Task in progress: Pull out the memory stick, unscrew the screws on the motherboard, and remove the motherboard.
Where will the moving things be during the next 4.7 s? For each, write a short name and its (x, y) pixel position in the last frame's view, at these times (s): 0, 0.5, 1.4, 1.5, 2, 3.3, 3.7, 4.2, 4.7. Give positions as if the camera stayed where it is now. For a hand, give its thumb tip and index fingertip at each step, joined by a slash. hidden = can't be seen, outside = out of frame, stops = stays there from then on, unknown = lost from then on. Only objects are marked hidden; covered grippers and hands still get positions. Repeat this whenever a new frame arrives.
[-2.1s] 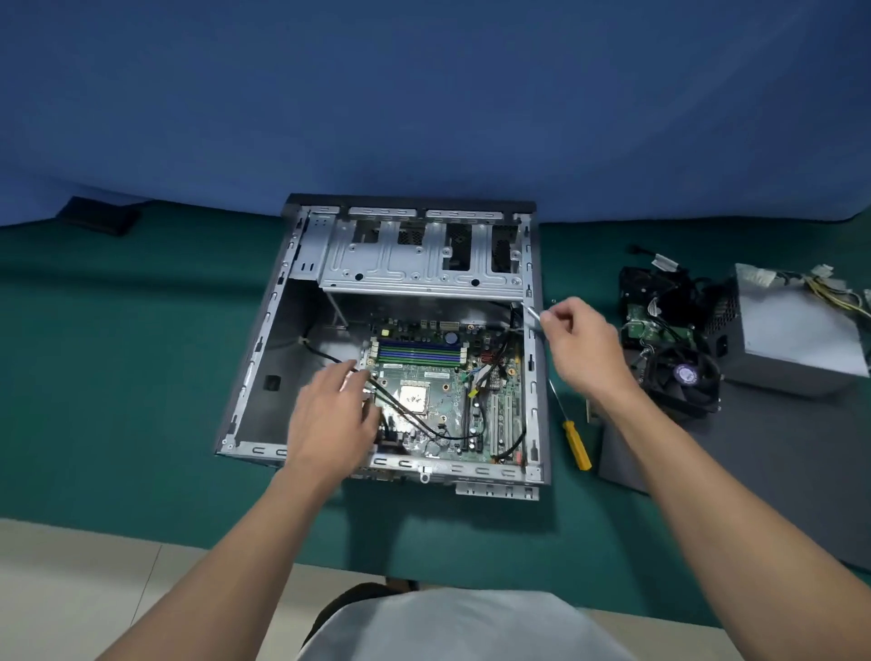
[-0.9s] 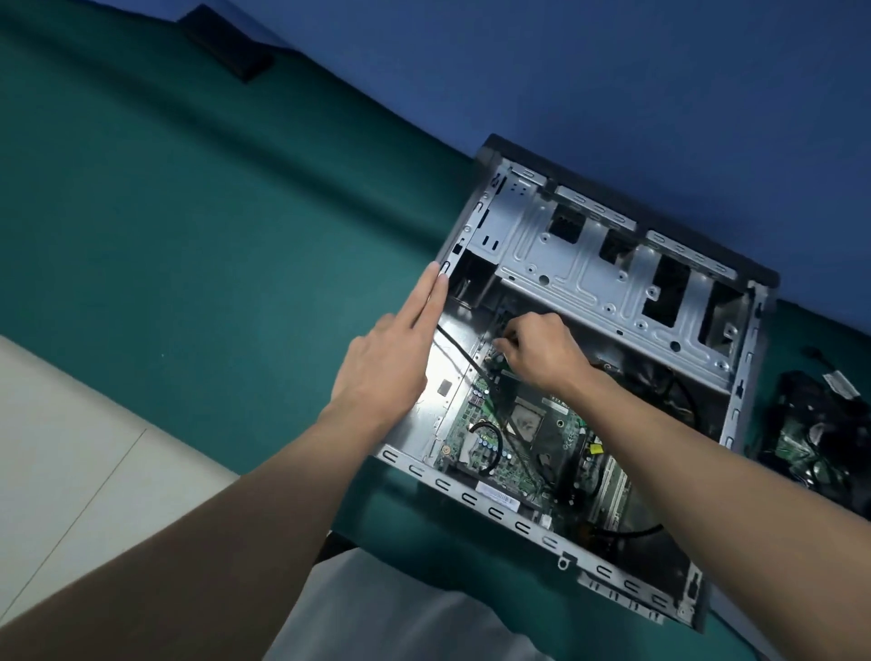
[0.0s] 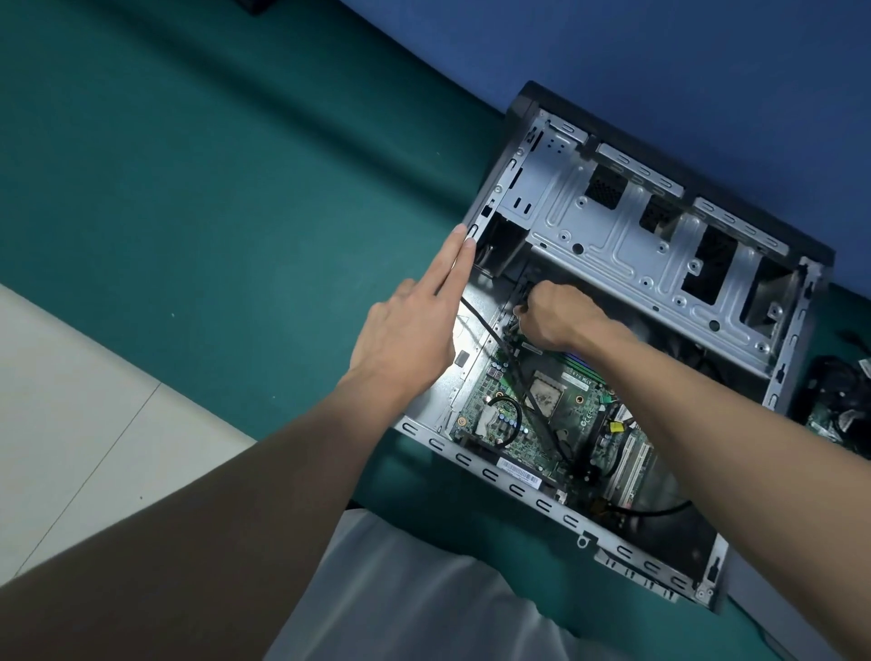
right hand: (537, 313)/(539, 326) (541, 314)/(549, 332) (519, 307)/(536, 328) (519, 314)/(538, 330) (511, 292)/(535, 318) (535, 309)/(544, 316) (533, 304)/(539, 316) (547, 313)/(545, 314) (537, 313)/(538, 314)

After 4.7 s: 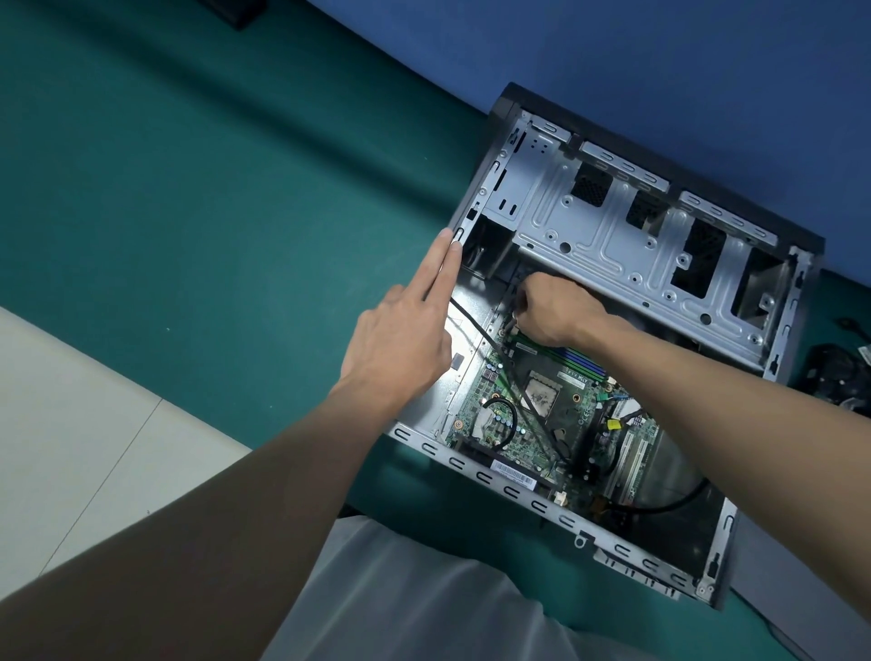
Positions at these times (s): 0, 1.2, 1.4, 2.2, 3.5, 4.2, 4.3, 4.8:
small silver metal screwdriver bit: hidden hidden hidden (535, 314) (491, 330) (587, 344) (641, 354) (807, 508)
left hand: (439, 330)/(454, 242) (441, 328)/(453, 241) (442, 327)/(452, 242) (441, 324)/(453, 239) (444, 324)/(452, 242) (447, 321)/(451, 240) (457, 331)/(458, 249) (639, 468)/(627, 441)
right hand: (529, 313)/(529, 314) (513, 299)/(531, 314) (535, 317)/(526, 310) (528, 313)/(533, 323) (522, 329)/(522, 339) (571, 354)/(569, 347) (619, 360)/(618, 358) (772, 495)/(768, 496)

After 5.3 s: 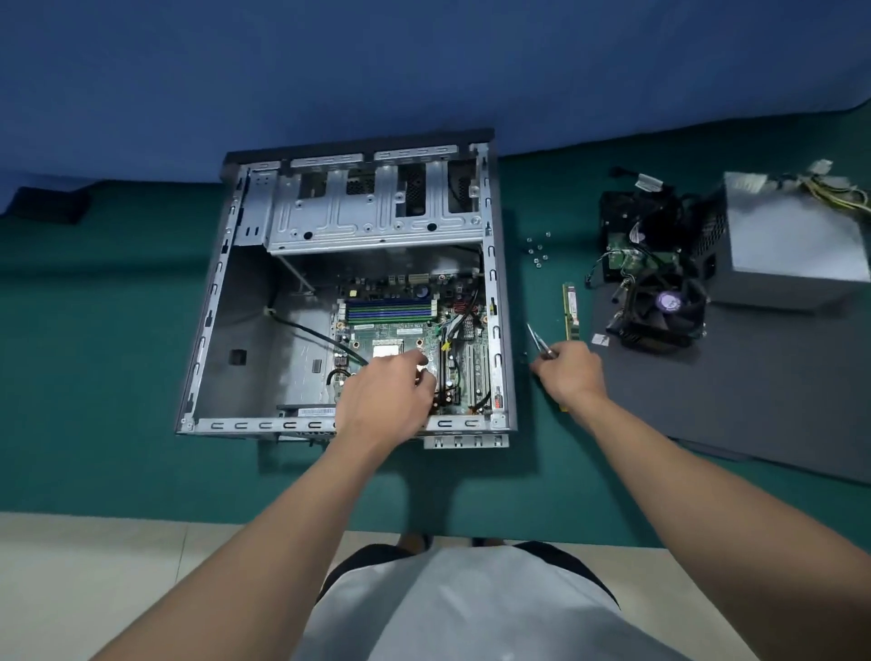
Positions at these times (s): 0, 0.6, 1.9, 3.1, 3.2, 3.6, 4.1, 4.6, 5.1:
small silver metal screwdriver bit: (543, 346) (444, 264) hidden hidden hidden hidden hidden hidden hidden
left hand: (420, 365)/(419, 359) (320, 354)/(321, 347) (299, 353)/(303, 365) stops
right hand: (537, 362)/(534, 368) (453, 255)/(455, 274) (446, 299)/(448, 299) (437, 291)/(444, 304) (432, 289)/(444, 302) (445, 299)/(445, 300) (451, 298)/(446, 299) (446, 298)/(440, 300) (427, 297)/(436, 296)

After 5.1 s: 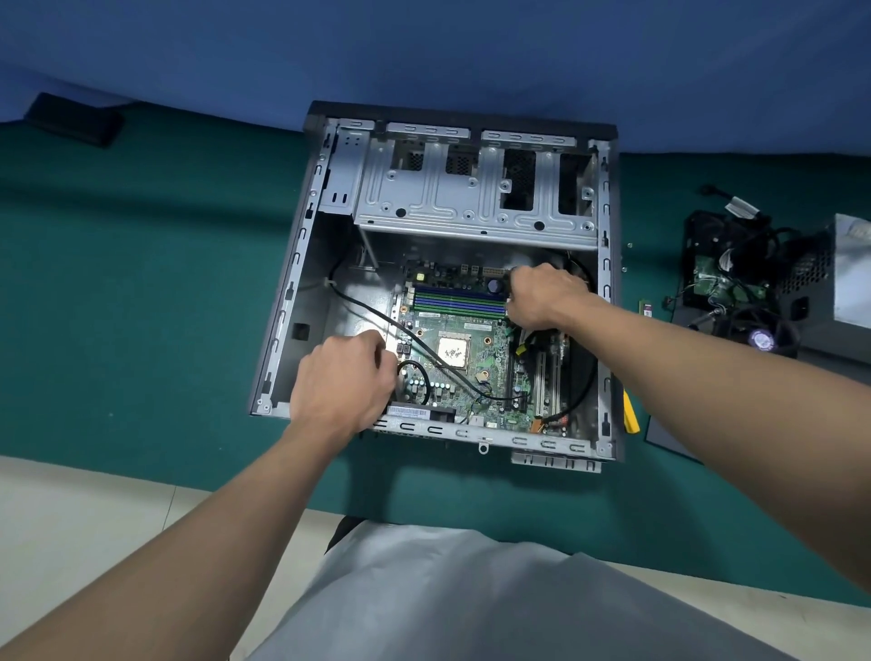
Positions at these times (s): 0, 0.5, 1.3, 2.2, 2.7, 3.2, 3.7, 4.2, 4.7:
small silver metal screwdriver bit: hidden hidden hidden hidden hidden hidden (486, 300) (454, 330) (490, 314)
right hand: (512, 297)/(521, 297) (516, 292)/(531, 299) (531, 304)/(524, 299) (517, 295)/(529, 301) (528, 290)/(531, 290) (540, 300)/(535, 299) (495, 292)/(492, 297) (465, 353)/(460, 350) (526, 324)/(513, 338)

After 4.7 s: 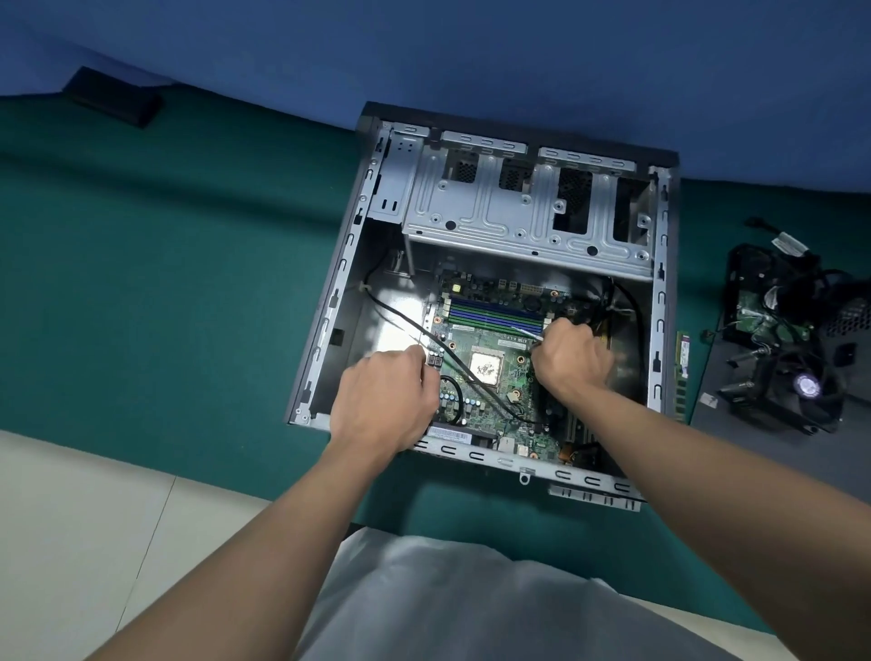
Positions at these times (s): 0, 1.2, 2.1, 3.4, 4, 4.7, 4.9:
small silver metal screwdriver bit: (528, 334) (647, 389) hidden hidden hidden hidden hidden
left hand: (422, 359)/(414, 374) (435, 372)/(436, 365) (383, 352)/(361, 298) (356, 346)/(327, 285) stops
right hand: (564, 347)/(551, 361) (647, 404)/(642, 409) (525, 353)/(523, 348) (408, 389)/(419, 390) (409, 377)/(430, 399) (405, 386)/(416, 395) (408, 383)/(422, 390)

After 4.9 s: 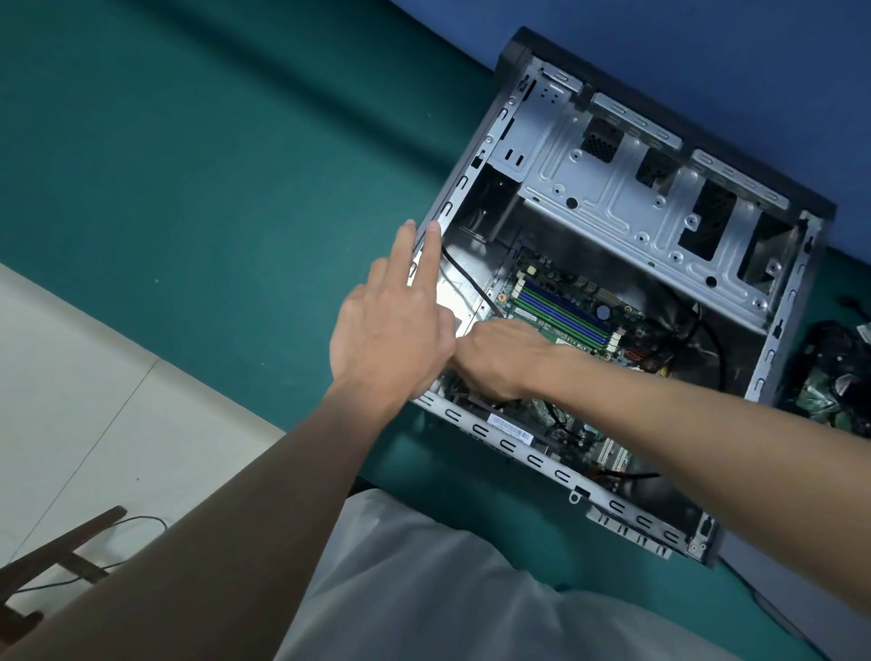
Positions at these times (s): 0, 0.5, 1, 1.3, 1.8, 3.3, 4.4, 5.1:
right hand: (464, 356)/(483, 370) (464, 349)/(471, 357) (487, 365)/(480, 378) (459, 357)/(490, 381) (465, 345)/(487, 377) (470, 358)/(481, 374) stops

